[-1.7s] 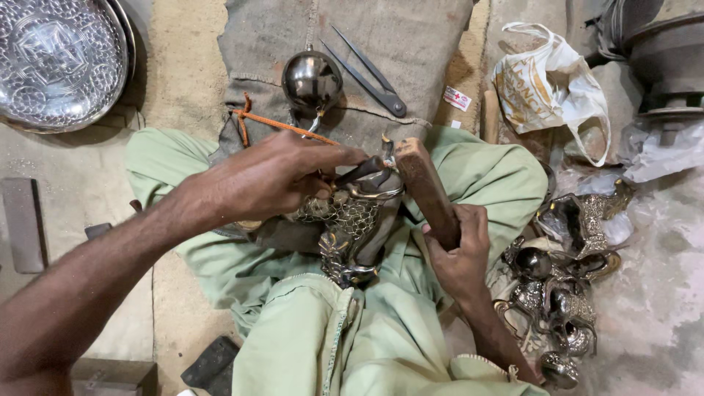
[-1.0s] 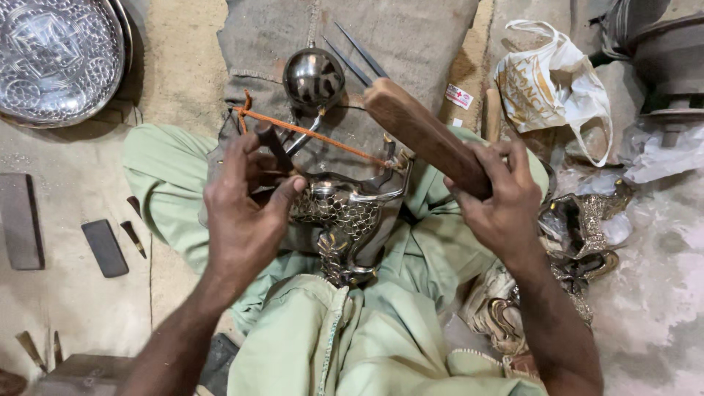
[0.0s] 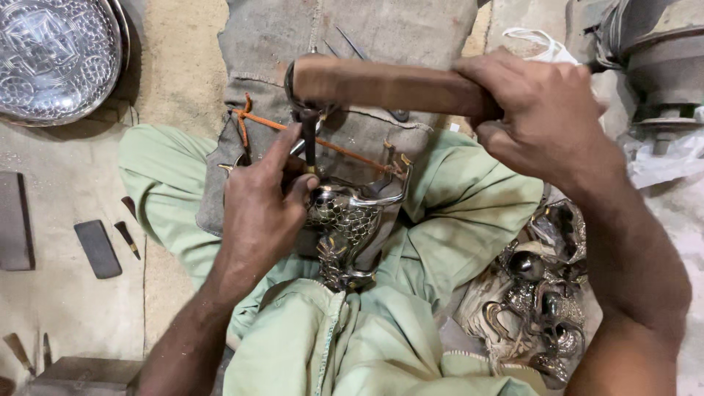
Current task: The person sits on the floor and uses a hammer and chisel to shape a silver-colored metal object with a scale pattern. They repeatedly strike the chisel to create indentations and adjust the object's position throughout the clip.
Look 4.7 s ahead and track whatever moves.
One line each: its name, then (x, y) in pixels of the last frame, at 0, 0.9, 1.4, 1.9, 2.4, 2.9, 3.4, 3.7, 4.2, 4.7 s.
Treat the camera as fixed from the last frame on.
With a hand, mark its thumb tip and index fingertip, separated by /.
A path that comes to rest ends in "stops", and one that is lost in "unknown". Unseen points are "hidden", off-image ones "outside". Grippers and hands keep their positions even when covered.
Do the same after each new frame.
silver metal horse figurine with scale pattern: (336, 209) (336, 209) (336, 209) (336, 209) (336, 209) (336, 209) (336, 209) (346, 167) (298, 175) (305, 133)
wooden mallet stick: (424, 90) (442, 223) (452, 194) (442, 182) (453, 174) (432, 191) (437, 241) stops
dark-handled chisel: (309, 141) (376, 191) (175, 204) (195, 201) (207, 191) (217, 190) (229, 194) (235, 186) (190, 173) (230, 179)
left hand: (311, 179)/(301, 122) (339, 214)/(373, 189) (203, 195)/(188, 183) (196, 191)/(206, 178) (210, 202)/(214, 185) (213, 209)/(218, 185) (226, 211)/(230, 184) (235, 203)/(237, 178) (220, 178)/(217, 167) (251, 200)/(250, 183)
right hand: (477, 120)/(458, 70) (414, 240)/(437, 216) (426, 217)/(439, 204) (422, 212)/(437, 193) (437, 208)/(455, 187) (440, 198)/(461, 173) (361, 262)/(355, 220) (379, 244)/(348, 226) (315, 257)/(266, 289) (322, 213)/(301, 219)

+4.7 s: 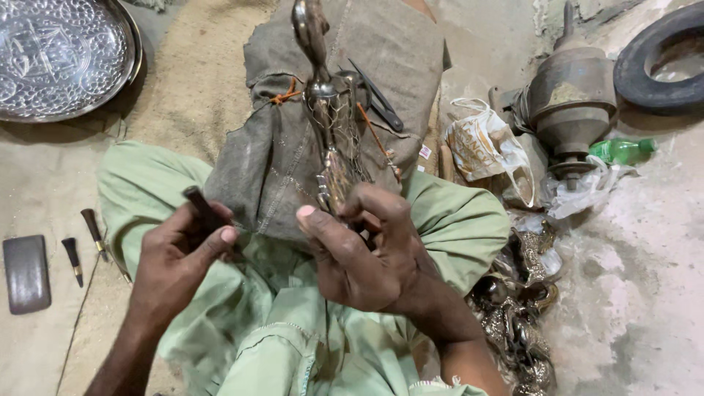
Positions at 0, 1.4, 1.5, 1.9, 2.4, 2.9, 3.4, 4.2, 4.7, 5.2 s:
silver metal horse figurine with scale pattern: (333, 126) (367, 173) (367, 175) (349, 201) (321, 209) (315, 207) (315, 195) (316, 194) (336, 203) (344, 212)
dark-handled chisel: (207, 213) (288, 269) (283, 272) (269, 285) (234, 278) (225, 276) (206, 190) (257, 165) (308, 175) (312, 188)
steel divider compass: (378, 101) (378, 101) (378, 101) (378, 101) (378, 101) (378, 101) (378, 101) (467, 154) (393, 202) (387, 205)
left hand: (227, 236)/(226, 220) (334, 300)/(312, 286) (329, 304)/(307, 291) (317, 305)/(313, 270) (272, 283)/(256, 250) (266, 280)/(257, 270) (214, 216)/(205, 171) (314, 236)/(280, 158) (347, 226)/(313, 185) (357, 234)/(318, 195)
right hand: (322, 223)/(312, 213) (343, 292)/(387, 267) (340, 308)/(385, 272) (325, 320)/(358, 291) (292, 345)/(295, 308) (336, 297)/(344, 283) (417, 157)/(423, 147) (448, 184)/(455, 165) (397, 251)/(407, 210) (395, 262)/(403, 223)

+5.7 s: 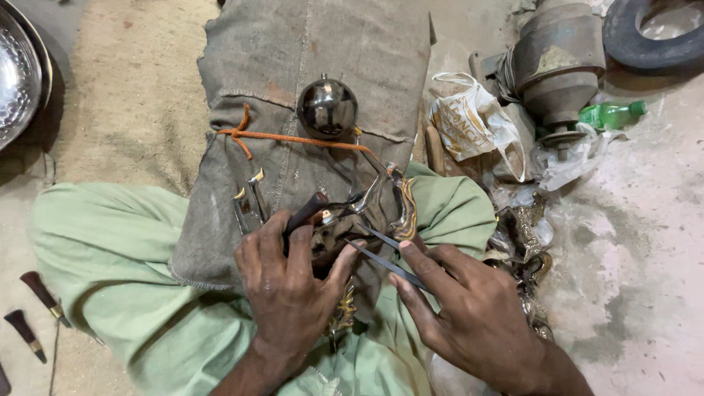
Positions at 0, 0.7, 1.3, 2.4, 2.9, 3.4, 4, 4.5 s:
silver metal horse figurine with scale pattern: (336, 231) (338, 230) (339, 230) (346, 229) (349, 230) (344, 235) (349, 233) (350, 236)
dark-handled chisel: (304, 215) (302, 212) (307, 211) (311, 213) (308, 222) (295, 228) (308, 227) (315, 222)
steel divider compass: (394, 256) (392, 254) (390, 256) (378, 241) (362, 230) (344, 224) (350, 236) (351, 242)
left hand: (352, 251)/(311, 222) (350, 249)/(309, 222) (352, 248)/(312, 219) (358, 250)/(318, 219) (354, 267)/(315, 229) (331, 266)/(316, 222) (346, 281)/(317, 226) (359, 277)/(319, 232)
right hand: (398, 285)/(403, 242) (396, 285)/(404, 248) (397, 281)/(404, 248) (399, 265)/(404, 243) (409, 275)/(389, 232) (421, 275)/(388, 233) (416, 262)/(409, 218) (394, 272)/(390, 254)

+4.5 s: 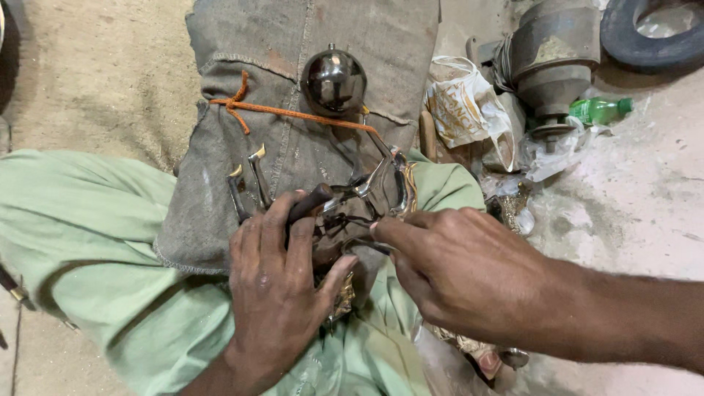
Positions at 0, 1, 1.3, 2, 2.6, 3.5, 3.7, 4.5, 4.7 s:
dark-handled chisel: (307, 205) (309, 204) (308, 203) (308, 202) (304, 192) stops
steel divider compass: (368, 233) (372, 243) (371, 242) (372, 241) (386, 237) (368, 206) (376, 207) (391, 210) (379, 218)
left hand: (350, 263)/(312, 215) (349, 248)/(313, 216) (349, 249)/(314, 215) (350, 248)/(312, 214) (354, 235)/(314, 198) (352, 241)/(312, 196) (353, 241)/(315, 196) (335, 258)/(317, 192) (335, 261)/(319, 191)
right hand: (390, 259)/(386, 241) (397, 282)/(384, 239) (405, 285)/(383, 237) (408, 281)/(384, 233) (405, 274)/(395, 227) (409, 223)/(410, 203) (399, 227)/(380, 195) (397, 227)/(394, 191) (399, 251)/(422, 242)

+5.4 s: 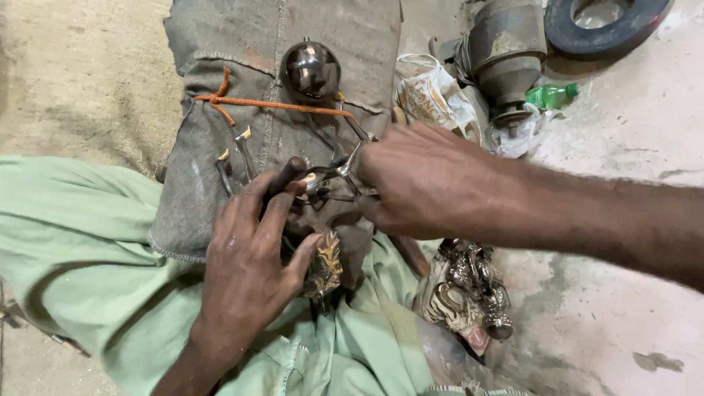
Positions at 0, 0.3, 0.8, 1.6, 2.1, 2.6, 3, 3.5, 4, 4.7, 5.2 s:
silver metal horse figurine with scale pattern: (324, 200) (318, 199) (309, 202) (324, 208) (322, 208) (311, 203) stops
dark-handled chisel: (282, 180) (281, 179) (280, 185) (275, 194) (273, 194) (231, 196) (210, 195) (251, 185) (250, 186) (259, 184) (256, 183)
steel divider compass: (350, 195) (335, 199) (347, 211) (365, 229) (356, 215) (363, 205) (329, 216) (336, 223) (335, 223) (322, 218) (318, 216)
left hand: (317, 243)/(294, 184) (317, 240)/(295, 182) (312, 248)/(300, 187) (310, 252)/(294, 194) (309, 253)/(294, 197) (301, 250)/(264, 180) (306, 232)/(239, 182) (309, 228)/(263, 195) stops
right hand: (364, 210)/(414, 210) (398, 226)/(364, 198) (379, 243)/(368, 239) (400, 267)/(395, 237) (397, 240)/(411, 219) (374, 236)/(353, 221) (358, 251)/(342, 213) (361, 258)/(351, 217) (359, 260)/(349, 216) (360, 221)/(403, 245) (351, 224)/(391, 238)

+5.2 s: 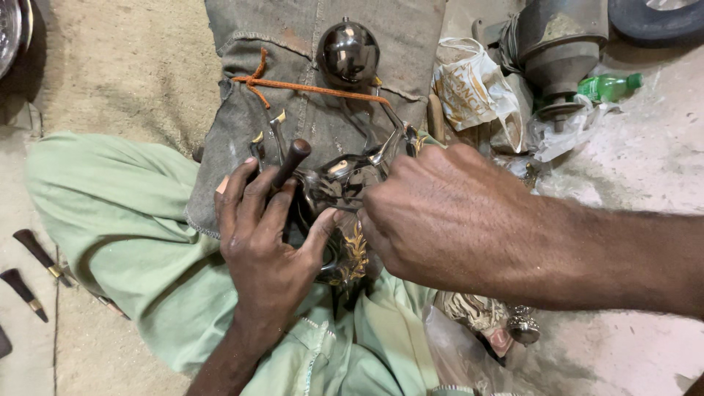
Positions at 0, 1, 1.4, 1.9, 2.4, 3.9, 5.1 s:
silver metal horse figurine with scale pattern: (337, 187) (311, 187) (321, 191) (342, 186) (343, 187) (355, 192) (327, 178)
dark-handled chisel: (287, 166) (290, 159) (292, 161) (288, 162) (288, 162) (352, 181) (324, 192)
steel divider compass: (349, 204) hidden hidden (359, 194) (352, 209) (345, 227) hidden
left hand: (334, 216)/(293, 176) (328, 224)/(293, 172) (331, 223)/(293, 178) (333, 210)/(297, 175) (331, 211)/(298, 176) (299, 207)/(340, 196) (310, 250)/(323, 218)
right hand: (383, 214)/(425, 233) (376, 222)/(408, 194) (382, 199)/(397, 175) (384, 212)/(386, 181) (393, 255)/(396, 232) (358, 290)/(335, 223) (430, 255)/(418, 175)

